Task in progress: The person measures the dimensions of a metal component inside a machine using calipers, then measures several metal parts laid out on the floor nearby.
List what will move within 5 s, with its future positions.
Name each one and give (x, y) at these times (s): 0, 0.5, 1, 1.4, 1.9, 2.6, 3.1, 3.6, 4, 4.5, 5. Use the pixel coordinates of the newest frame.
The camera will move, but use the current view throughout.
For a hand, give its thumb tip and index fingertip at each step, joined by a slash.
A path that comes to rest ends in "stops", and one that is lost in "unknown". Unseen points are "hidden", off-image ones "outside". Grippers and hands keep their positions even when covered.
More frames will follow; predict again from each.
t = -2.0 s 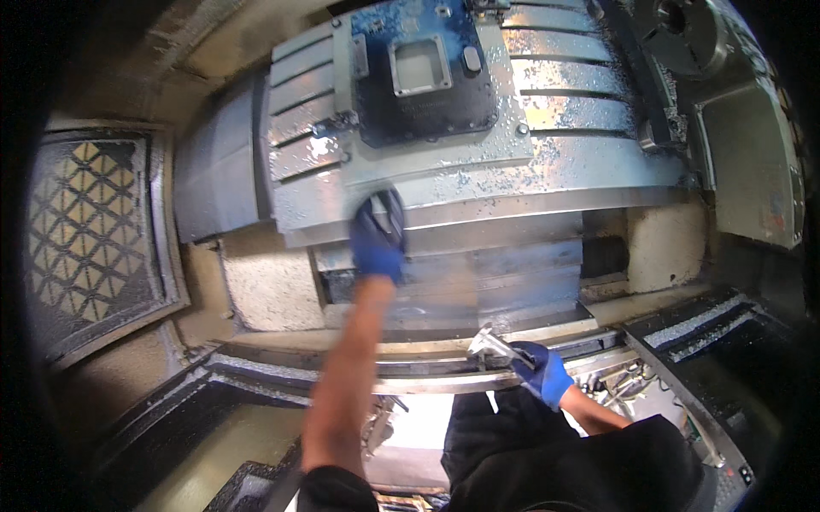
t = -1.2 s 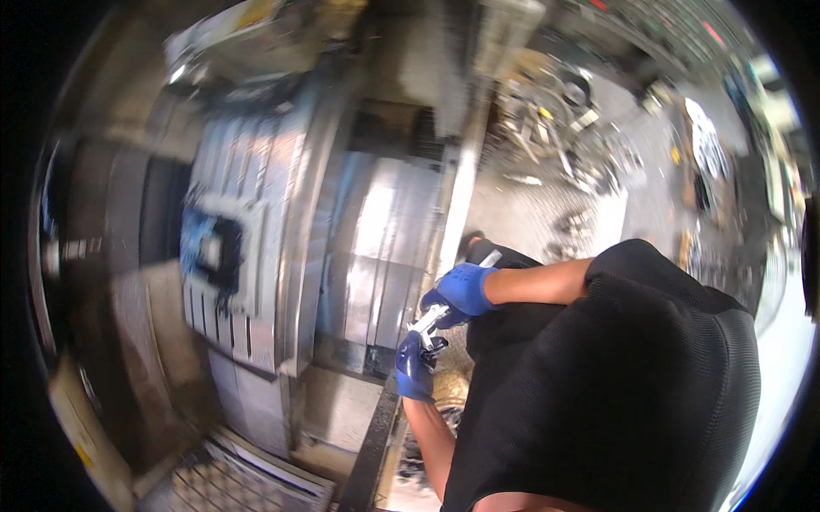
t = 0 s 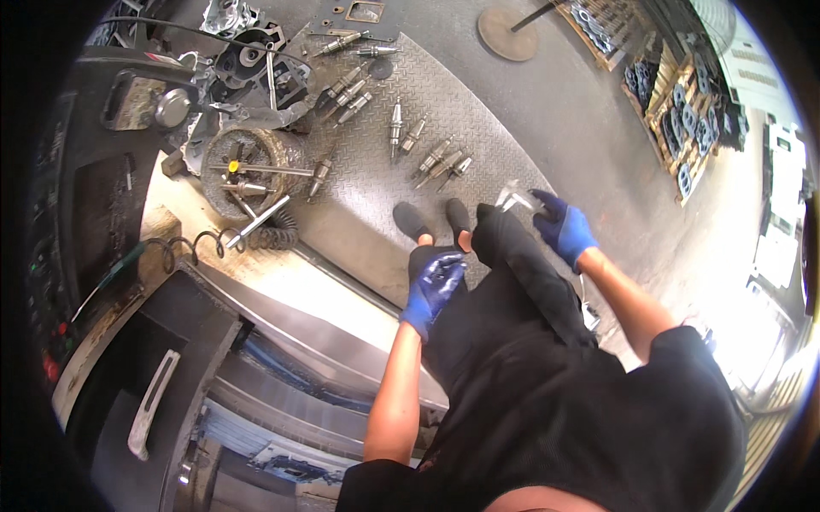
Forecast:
steel vernier caliper: (523, 201) (443, 192) (403, 216) (420, 230) (438, 232) (409, 210) (410, 226) (397, 218) (406, 214) (416, 210) (424, 208)
gray metal plate with rectangular opening: (359, 17) (359, 17) (359, 17) (359, 17) (359, 17) (359, 17) (359, 17) (359, 17) (359, 17) (373, 19) (377, 27)
dark-nosed tapered tool holder: (377, 51) (377, 51) (377, 51) (364, 44) (362, 109) (372, 123) stops
silver tapered tool holder: (340, 44) (340, 44) (340, 44) (340, 44) (340, 44) (340, 44) (331, 48) (340, 68) (358, 71) stops
left hand: (454, 268)/(458, 255) (399, 195)/(411, 195) (393, 212)/(395, 210) (408, 226)/(408, 238) (410, 236)/(408, 240) (406, 207)/(391, 213) (393, 224)/(390, 235) (397, 213)/(391, 222) (400, 203)/(393, 212) stops
right hand: (538, 220)/(534, 197) (448, 163)/(445, 159) (394, 61)/(392, 43) (366, 53)/(365, 41) (373, 107)/(357, 100) (356, 110)/(348, 102) (334, 49)/(325, 40) (337, 72)/(333, 63) (361, 22)/(369, 14) (394, 10)/(396, 11) (397, 22)/(400, 21)

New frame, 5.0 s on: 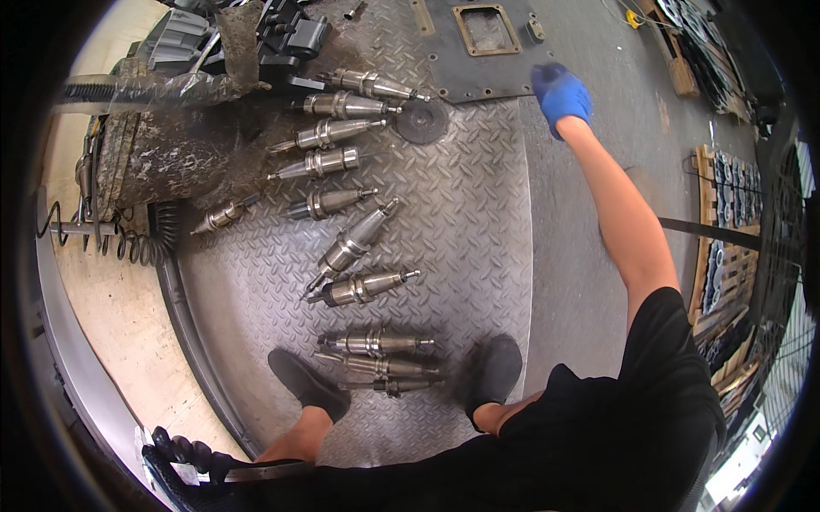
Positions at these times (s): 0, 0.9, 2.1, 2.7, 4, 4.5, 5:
steel vernier caliper: (205, 476) (223, 501) (415, 295) (494, 338) (492, 313) (481, 320) (543, 277)
gray metal plate with rectangular opening: (484, 36) (498, 136) (485, 234) stops
left hand: (164, 452)/(163, 436) (175, 486)/(178, 467) (409, 277)/(425, 271) (463, 330)/(457, 336) (467, 300)/(467, 319) (465, 321)/(462, 342) (501, 339)/(498, 309)
right hand: (528, 70)/(534, 75) (481, 189)/(494, 170) (450, 326)/(439, 300) (492, 348)/(491, 320) (493, 331)/(492, 302) (484, 338)/(484, 310) (532, 300)/(524, 277)

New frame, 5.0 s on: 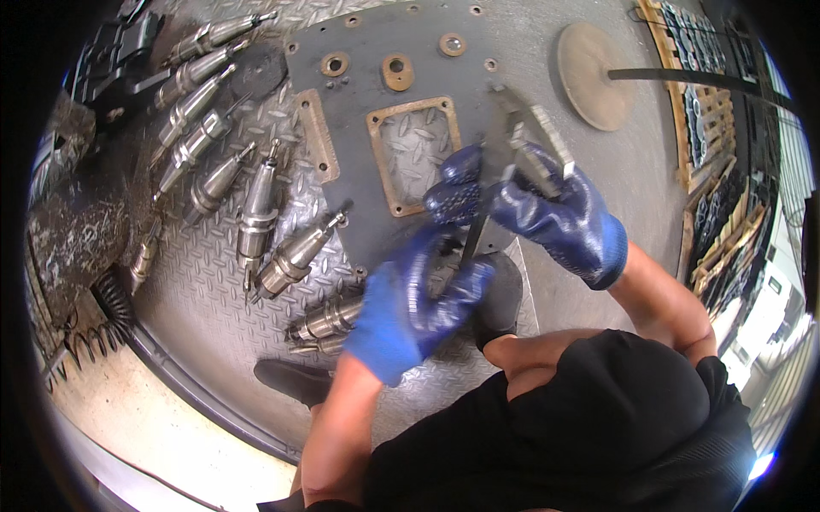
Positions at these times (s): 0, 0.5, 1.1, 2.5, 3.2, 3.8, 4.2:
steel vernier caliper: (502, 160) (578, 89) (545, 89) (536, 84) (528, 86) (489, 126) (449, 172)
left hand: (476, 267)/(457, 227) (465, 249)/(434, 207) (457, 256)/(424, 210) unknown
right hand: (497, 201)/(474, 169) (592, 107)/(574, 96) (517, 116)/(523, 74) (496, 119)/(495, 78) (492, 119)/(491, 80) (486, 154)/(468, 90) (469, 185)/(440, 139)

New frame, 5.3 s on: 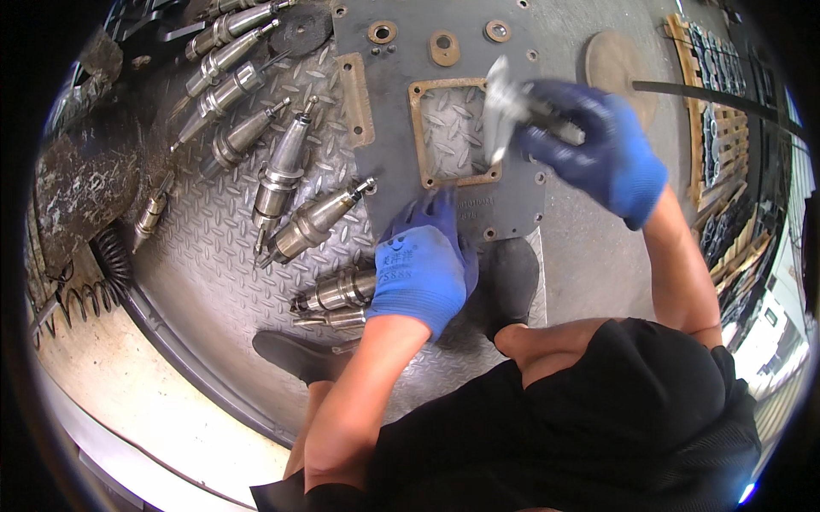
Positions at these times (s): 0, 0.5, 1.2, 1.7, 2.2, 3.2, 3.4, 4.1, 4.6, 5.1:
steel vernier caliper: (525, 113) (524, 52) (494, 59) (497, 61) (489, 59) (425, 147) (433, 145) (444, 136) (493, 183) (547, 149)
left hand: (466, 238)/(448, 185) (476, 252)/(467, 214) (480, 254)/(471, 214) (479, 252)/(471, 215) (479, 250)/(471, 215) (474, 253)/(464, 210) (473, 251)/(463, 208) (474, 246)/(459, 205) (485, 227)/(451, 180) (488, 268)/(478, 231)
right hand: (534, 138)/(525, 101) (490, 96)/(491, 46) (470, 100)/(459, 50) (466, 110)/(452, 54) (457, 106)/(442, 59) (453, 162)/(425, 113) (456, 161)/(431, 110) (462, 153)/(448, 105) (495, 202)/(492, 165) (525, 175)/(507, 136)

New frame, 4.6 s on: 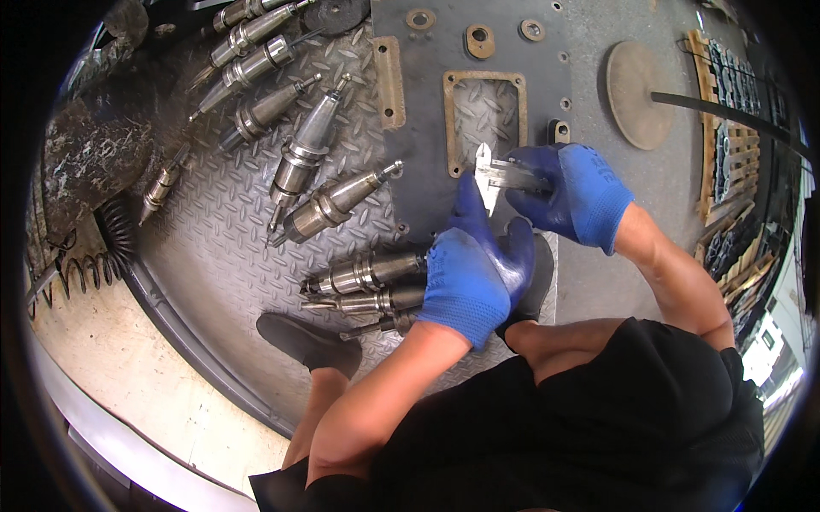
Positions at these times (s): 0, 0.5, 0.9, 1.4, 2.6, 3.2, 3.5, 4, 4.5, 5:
steel vernier caliper: (519, 175) (582, 144) (549, 205) (534, 227) (516, 239) (495, 204) (506, 166) stops
left hand: (510, 218)/(478, 170) (506, 261)/(497, 224) (505, 254)/(502, 225) (509, 246)/(503, 226) (514, 243)/(507, 220) (503, 257)/(498, 249) (510, 248)/(503, 223) (511, 251)/(504, 223) (511, 251)/(504, 221) (516, 251)/(499, 232)
right hand: (520, 194)/(518, 158) (561, 166)/(542, 129) (514, 232)/(500, 184) (503, 255)/(478, 212) (499, 260)/(466, 217) (499, 224)/(475, 172) (519, 185)/(498, 130) (518, 181)/(500, 121) (516, 178)/(504, 130) (510, 184)/(512, 150)

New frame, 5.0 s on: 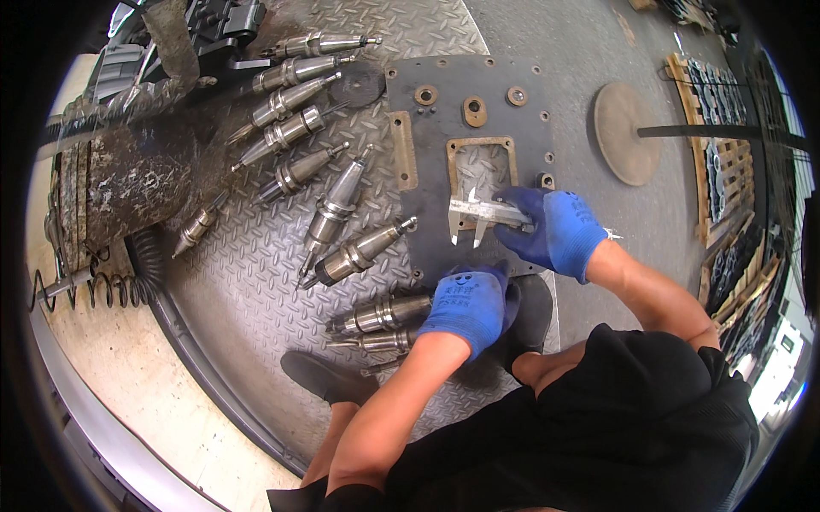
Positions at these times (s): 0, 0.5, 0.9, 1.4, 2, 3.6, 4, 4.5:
steel vernier caliper: (502, 214) (508, 268) (505, 287) (506, 280) (520, 283) (677, 304) hidden hidden
left hand: (515, 288)/(500, 274) (508, 316)/(491, 315) (497, 304)/(484, 300) (500, 293)/(485, 288) (509, 297)/(496, 291) outside unknown
right hand: (504, 231)/(505, 203) (500, 285)/(508, 287) (506, 300)/(510, 298) (500, 296)/(508, 294) (506, 294)/(511, 291) (670, 339)/(660, 332) unknown

